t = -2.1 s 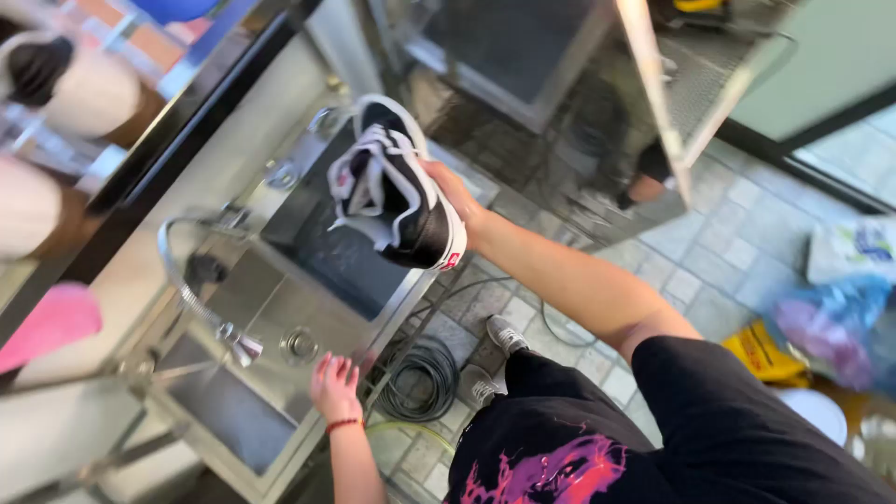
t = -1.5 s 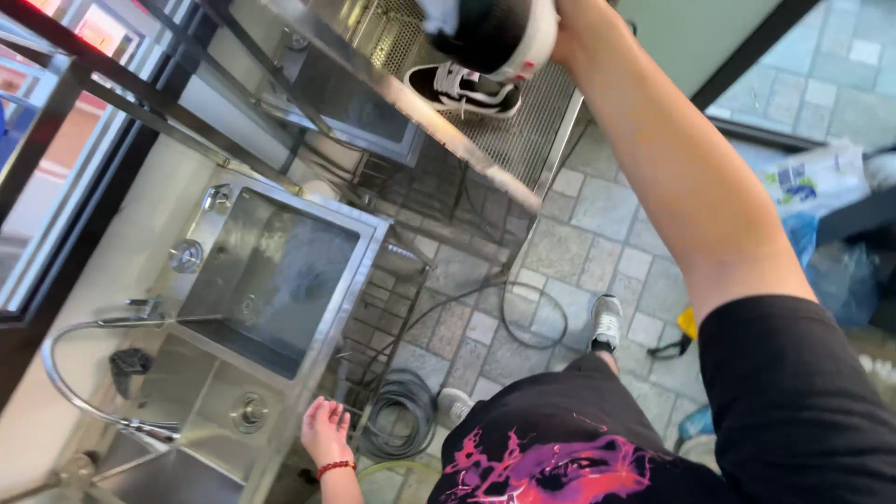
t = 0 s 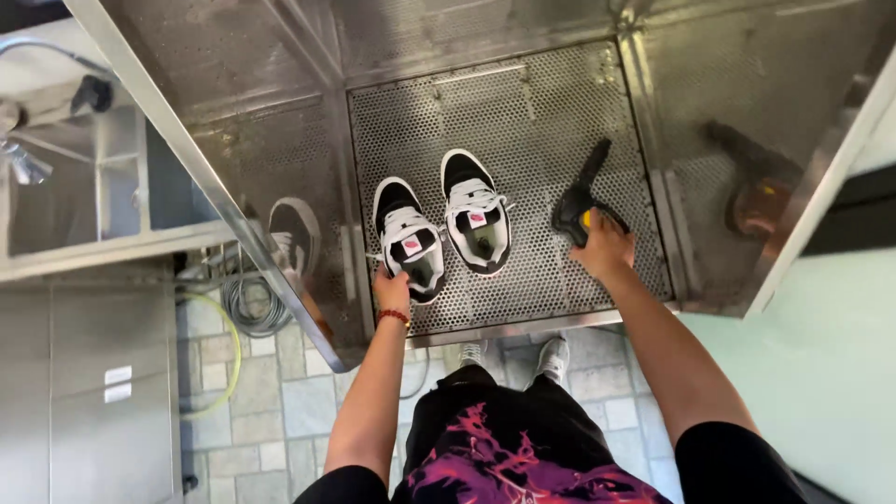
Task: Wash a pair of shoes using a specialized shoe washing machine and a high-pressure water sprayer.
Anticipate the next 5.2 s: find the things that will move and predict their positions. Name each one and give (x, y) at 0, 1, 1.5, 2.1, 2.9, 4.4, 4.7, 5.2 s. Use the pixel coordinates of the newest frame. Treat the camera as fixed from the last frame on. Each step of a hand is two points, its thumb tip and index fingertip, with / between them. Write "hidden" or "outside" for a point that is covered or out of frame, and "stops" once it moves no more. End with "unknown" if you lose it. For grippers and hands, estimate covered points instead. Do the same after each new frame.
black and white sneaker: (475, 213) (475, 213) (475, 213) (475, 213) (461, 196) (511, 169) (502, 148) (486, 139)
black and white sneaker: (409, 241) (392, 224) stops
black high-pressure spray gun: (581, 200) (620, 233) (602, 254) (604, 253) (589, 278) (562, 280) (555, 272) (555, 277)
left hand: (404, 272)/(396, 256) (468, 181)/(469, 173) (517, 94)/(527, 93) (518, 71)/(525, 68) (454, 215)/(423, 198) (473, 167)/(476, 160) (471, 149)/(478, 145) (472, 146)/(475, 152)
right hand: (571, 252)/(597, 207) (618, 276)/(637, 242) (607, 306)/(622, 263) (609, 306)/(626, 263) (598, 328)/(611, 288) (581, 320)/(587, 283) (574, 319)/(584, 275) (575, 327)/(582, 281)

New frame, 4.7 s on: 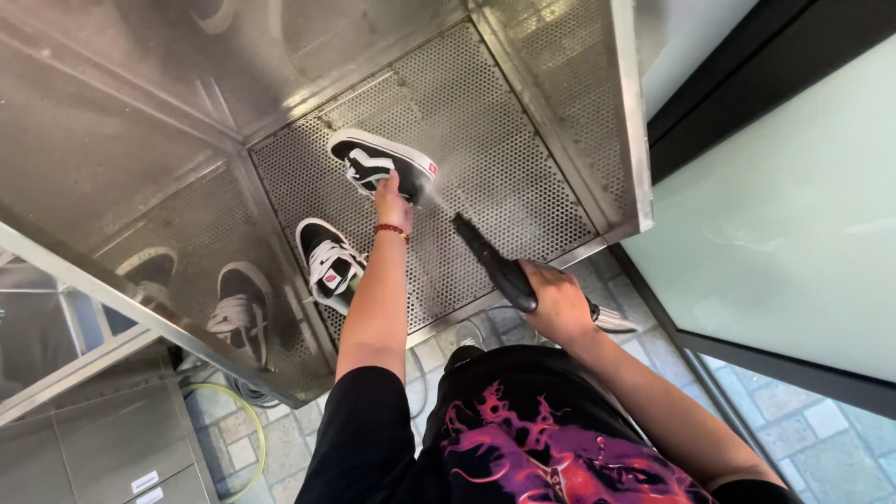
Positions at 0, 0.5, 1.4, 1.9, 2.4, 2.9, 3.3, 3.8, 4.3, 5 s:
black and white sneaker: (381, 162) (371, 159) (358, 167) (356, 157) (365, 168) (354, 175) (368, 186) (380, 188) (371, 189) (361, 194)
black high-pressure spray gun: (496, 263) (497, 267) (494, 263) (496, 259) (514, 257) (517, 261) (511, 260) (503, 266) (500, 271) (500, 251)
left hand: (391, 172)/(397, 167) (393, 169)/(398, 173) (392, 180)/(400, 185) (364, 162)/(375, 161) (391, 167)/(384, 165) (409, 178)/(398, 177) (393, 178)/(403, 187) (403, 192)/(408, 196) (388, 198)/(392, 201) (383, 191)/(392, 204)
right hand: (529, 301)/(524, 257) (533, 309)/(524, 263) (528, 301)/(519, 260) (529, 299)/(522, 256) (544, 299)/(539, 256) (546, 304)/(540, 261) (543, 301)/(536, 260) (544, 302)/(529, 259) (539, 307)/(527, 263) (532, 275)/(525, 244)

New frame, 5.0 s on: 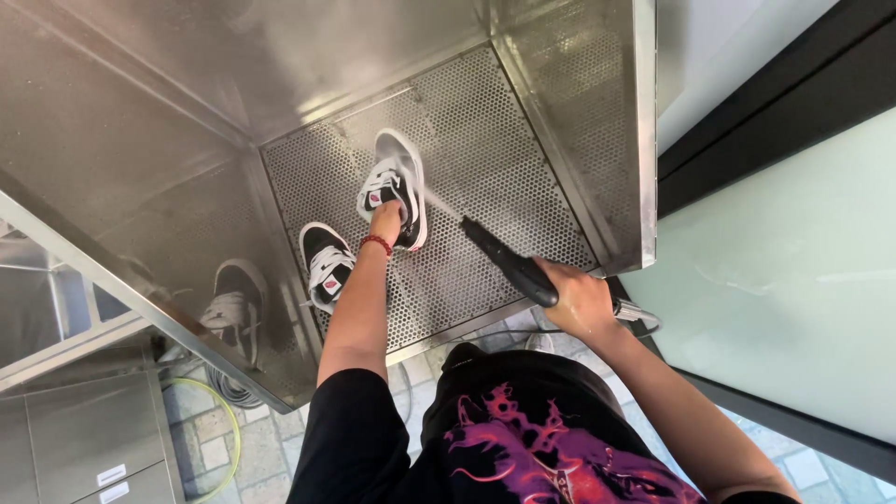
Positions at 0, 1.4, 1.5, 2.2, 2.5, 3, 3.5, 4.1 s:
black and white sneaker: (396, 188) (404, 175) (401, 179) (416, 162) (434, 164) (426, 162) (409, 167) (405, 165)
black high-pressure spray gun: (511, 262) (520, 262) (535, 253) (510, 264) (510, 267) (517, 264) (523, 266) (535, 265)
left hand: (396, 200)/(404, 213) (420, 196)/(417, 196) (395, 201)/(380, 198) (410, 193)/(398, 181) (427, 206)/(412, 180) (414, 203)/(402, 175) (397, 201)/(393, 185) (383, 181)/(417, 171)
right hand: (540, 287)/(535, 257) (551, 294)/(545, 260) (562, 294)/(556, 254) (539, 298)/(533, 262) (544, 300)/(534, 266) (544, 300)/(539, 266) (549, 300)/(543, 266) (560, 309)/(560, 269)

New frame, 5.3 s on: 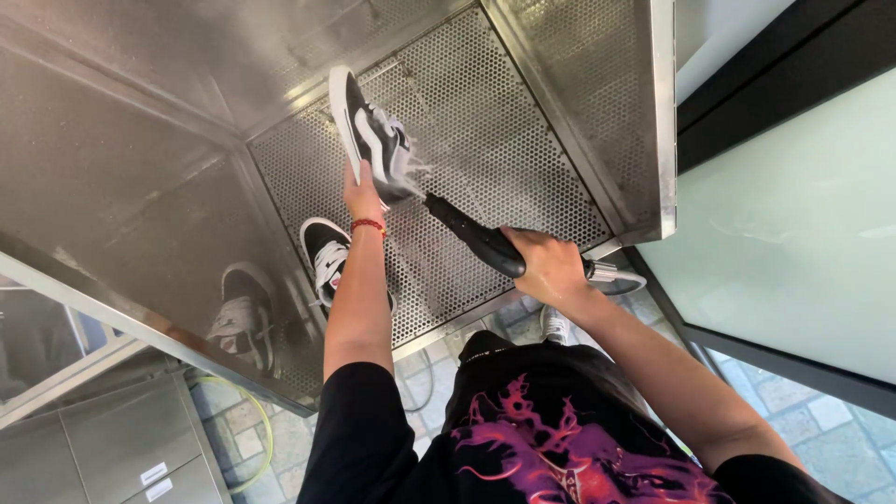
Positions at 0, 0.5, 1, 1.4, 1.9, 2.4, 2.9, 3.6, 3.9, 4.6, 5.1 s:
black and white sneaker: (371, 136) (372, 131) (366, 144) (367, 149) (365, 148) (371, 148) stops
black high-pressure spray gun: (477, 237) (478, 228) (476, 233) (477, 229) (455, 200) (452, 185) (489, 192) (473, 236) (478, 229) (487, 230) (476, 233)
left hand: (362, 162)/(351, 152) (361, 162)/(350, 147) (369, 160)/(346, 153) (360, 169)/(347, 161) (361, 170)/(346, 163) (365, 173)/(350, 165) (371, 178)/(355, 166) (359, 175)/(353, 162) stops
right hand: (518, 260)/(504, 227) (518, 255)/(505, 221) (515, 259)/(501, 223) (513, 257)/(506, 219) (497, 232)/(486, 193) (489, 215)/(479, 179) (525, 229)/(515, 191) (504, 272)/(499, 233) (514, 261)/(499, 228) (520, 264)/(512, 228) (510, 267)/(502, 232)

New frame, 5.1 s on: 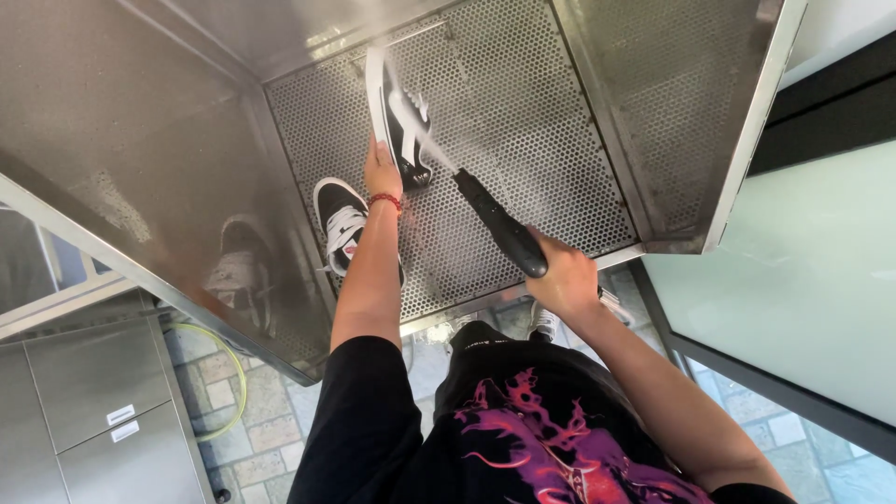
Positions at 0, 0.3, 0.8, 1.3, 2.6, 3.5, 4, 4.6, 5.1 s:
black and white sneaker: (399, 120) (400, 119) (396, 118) (421, 120) (456, 137) (427, 137) (437, 125) (426, 97) (399, 127)
black high-pressure spray gun: (503, 224) (485, 216) (458, 165) (532, 131) (591, 211) (560, 216) (565, 221) (528, 171) (548, 189)
left hand: (380, 142)/(373, 125) (382, 145)/(376, 128) (379, 140)/(370, 122) (396, 156)/(391, 137) (429, 178)/(428, 158) (416, 158)/(401, 149) (456, 148)/(421, 150) (440, 151)/(394, 114) (422, 153)/(378, 136)
right hand: (533, 264)/(529, 227) (520, 250)/(510, 213) (499, 200)/(485, 165) (560, 181)/(561, 156) (607, 266)/(620, 227) (580, 265)/(586, 227) (582, 270)/(592, 235) (572, 205)/(558, 168) (584, 231)/(573, 190)

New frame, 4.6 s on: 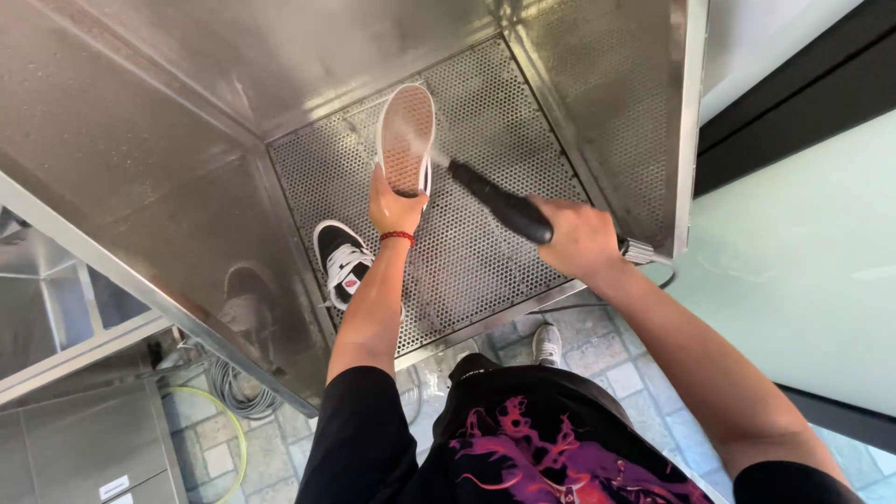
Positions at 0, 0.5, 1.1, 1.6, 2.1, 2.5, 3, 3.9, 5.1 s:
black and white sneaker: (406, 146) (383, 175) (393, 195) (394, 143) (395, 163) (388, 177) (399, 194) (420, 180) (416, 187)
black high-pressure spray gun: (501, 203) (523, 218) (551, 299) (507, 246) (540, 272) (541, 282) (523, 293) stops
left hand: (423, 193)/(378, 164) (407, 196)/(365, 185) (354, 157)/(354, 166) (372, 131)/(347, 108) (374, 134)/(362, 121) (356, 170)/(345, 181) (347, 186)/(350, 191) (371, 159)/(375, 149) (359, 170)/(365, 163)
right hand: (545, 230)/(528, 197) (561, 253)/(547, 217) (584, 339)/(576, 297) (541, 288)/(534, 247) (563, 308)/(560, 273) (571, 320)/(562, 281) (557, 329)/(551, 288) (562, 319)/(554, 276) (561, 325)/(553, 284)

